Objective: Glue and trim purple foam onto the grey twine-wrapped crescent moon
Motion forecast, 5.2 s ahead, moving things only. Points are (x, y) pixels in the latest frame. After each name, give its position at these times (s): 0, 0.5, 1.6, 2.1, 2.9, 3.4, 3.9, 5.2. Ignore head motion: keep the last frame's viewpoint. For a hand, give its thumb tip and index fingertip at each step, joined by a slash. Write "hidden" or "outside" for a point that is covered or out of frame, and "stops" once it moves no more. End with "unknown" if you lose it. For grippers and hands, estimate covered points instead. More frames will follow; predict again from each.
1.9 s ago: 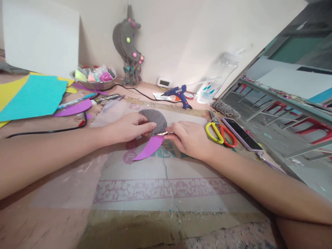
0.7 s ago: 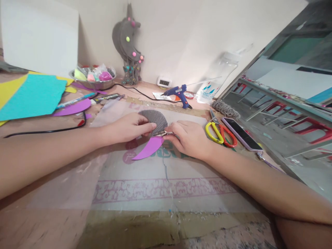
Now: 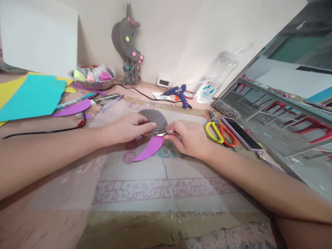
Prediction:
grey twine and purple foam crescent: (157, 131) (157, 132) (159, 125) (161, 123) (161, 123) (160, 124) (160, 125) (158, 127)
small thread snips: (167, 133) (166, 134) (175, 127) (176, 127) (175, 128) (175, 128) (174, 131) (169, 129)
left hand: (156, 126)/(147, 137) (156, 126)/(147, 136) (157, 119)/(147, 131) (158, 127)/(150, 134) (158, 124)/(147, 133) (155, 128)/(146, 133) (155, 126)/(144, 133) (156, 123)/(146, 133)
right hand: (165, 137)/(168, 131) (164, 138)/(168, 132) (166, 130)/(170, 131) (166, 126)/(170, 133) (165, 128)/(169, 134) (165, 128)/(170, 134) (165, 133)/(166, 135) (168, 131)/(169, 128)

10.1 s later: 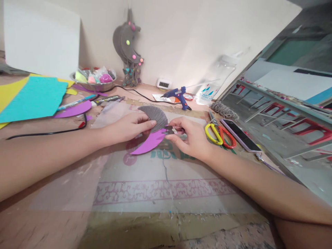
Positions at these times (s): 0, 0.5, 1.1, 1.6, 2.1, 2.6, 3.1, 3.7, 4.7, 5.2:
grey twine and purple foam crescent: (159, 127) (164, 125) (167, 121) (161, 123) (170, 126) (166, 121) (154, 125) (154, 118) (158, 129) (154, 127)
small thread snips: (174, 130) (178, 127) (180, 130) (165, 150) (167, 145) (173, 135) (179, 123) (188, 121) (180, 134) (178, 125)
left hand: (158, 123)/(147, 133) (160, 130)/(150, 136) (160, 125)/(157, 128) (163, 131)/(164, 128) (160, 126)/(162, 126) (157, 124)/(158, 125) (154, 111)/(151, 117) (160, 121)/(158, 125) (160, 132)/(154, 136) (158, 129)/(156, 131)
right hand: (168, 136)/(169, 126) (168, 127)/(168, 134) (172, 128)/(174, 131) (166, 143)/(170, 141) (168, 137)/(163, 139) (174, 134)/(164, 125) (170, 125)/(167, 120) (178, 117)/(178, 125) (165, 134)/(166, 139) (173, 129)/(169, 122)

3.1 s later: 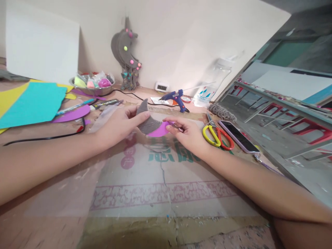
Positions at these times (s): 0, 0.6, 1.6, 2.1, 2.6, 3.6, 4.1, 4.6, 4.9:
grey twine and purple foam crescent: (151, 128) (152, 121) (155, 132) (151, 130) stops
small thread snips: (176, 126) (185, 124) (176, 136) (175, 127) (165, 131) (164, 132) (167, 131) (164, 133) (165, 133)
left hand: (150, 114)/(148, 120) (156, 124)/(155, 128) (157, 135)/(152, 139) (155, 132)/(153, 134) (153, 130)/(154, 130) (154, 131)/(151, 133) (154, 131)/(155, 131) stops
right hand: (167, 127)/(164, 123) (174, 120)/(175, 128) (162, 136)/(163, 141) (170, 132)/(166, 125) (168, 135)/(163, 128) (168, 136)/(162, 129) stops

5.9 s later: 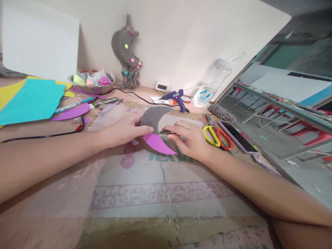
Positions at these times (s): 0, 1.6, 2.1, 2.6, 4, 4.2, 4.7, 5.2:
grey twine and purple foam crescent: (150, 129) (151, 129) (150, 129) (150, 129) (149, 127) (152, 127) (153, 126) (155, 122)
small thread snips: (165, 132) (165, 133) (166, 133) (167, 131) (170, 128) (167, 128) (167, 127) (173, 129)
left hand: (154, 130)/(155, 129) (156, 130)/(159, 130) (156, 130)/(160, 128) (155, 129)/(156, 130) (155, 128)/(156, 116) (155, 127)/(159, 126) (154, 125)/(151, 134) (158, 129)/(156, 137)
right hand: (169, 136)/(164, 130) (168, 137)/(163, 132) (168, 137)/(163, 131) (169, 135)/(164, 130) (167, 133)/(165, 126) (165, 133)/(164, 125) (163, 133)/(164, 124) (166, 131)/(164, 128)

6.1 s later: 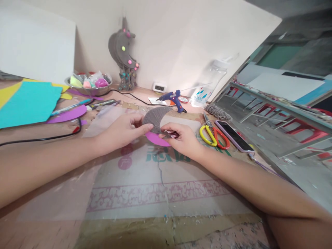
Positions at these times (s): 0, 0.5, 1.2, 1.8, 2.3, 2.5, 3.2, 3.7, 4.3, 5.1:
grey twine and purple foam crescent: (153, 127) (150, 123) (151, 124) (141, 110) (144, 114) (151, 126) (154, 132) (153, 133) (149, 129) (146, 128)
small thread snips: (170, 134) (177, 123) (174, 126) (177, 136) (184, 119) (187, 113) (169, 133) (169, 133) (168, 125) (163, 132)
left hand: (153, 126)/(151, 131) (152, 121)/(151, 129) (153, 122)/(151, 129) (140, 106)/(138, 116) (144, 110)/(144, 119) (152, 121)/(148, 131) (156, 132)/(153, 140) (156, 135)/(154, 140) (153, 130)/(151, 135) (151, 129)/(150, 130)
right hand: (164, 137)/(160, 133) (169, 121)/(170, 126) (164, 126)/(162, 129) (171, 128)/(171, 146) (180, 119)/(177, 136) (180, 111)/(174, 121) (160, 136)/(166, 142) (160, 137)/(167, 143) (168, 128)/(163, 122) (166, 135)/(162, 131)

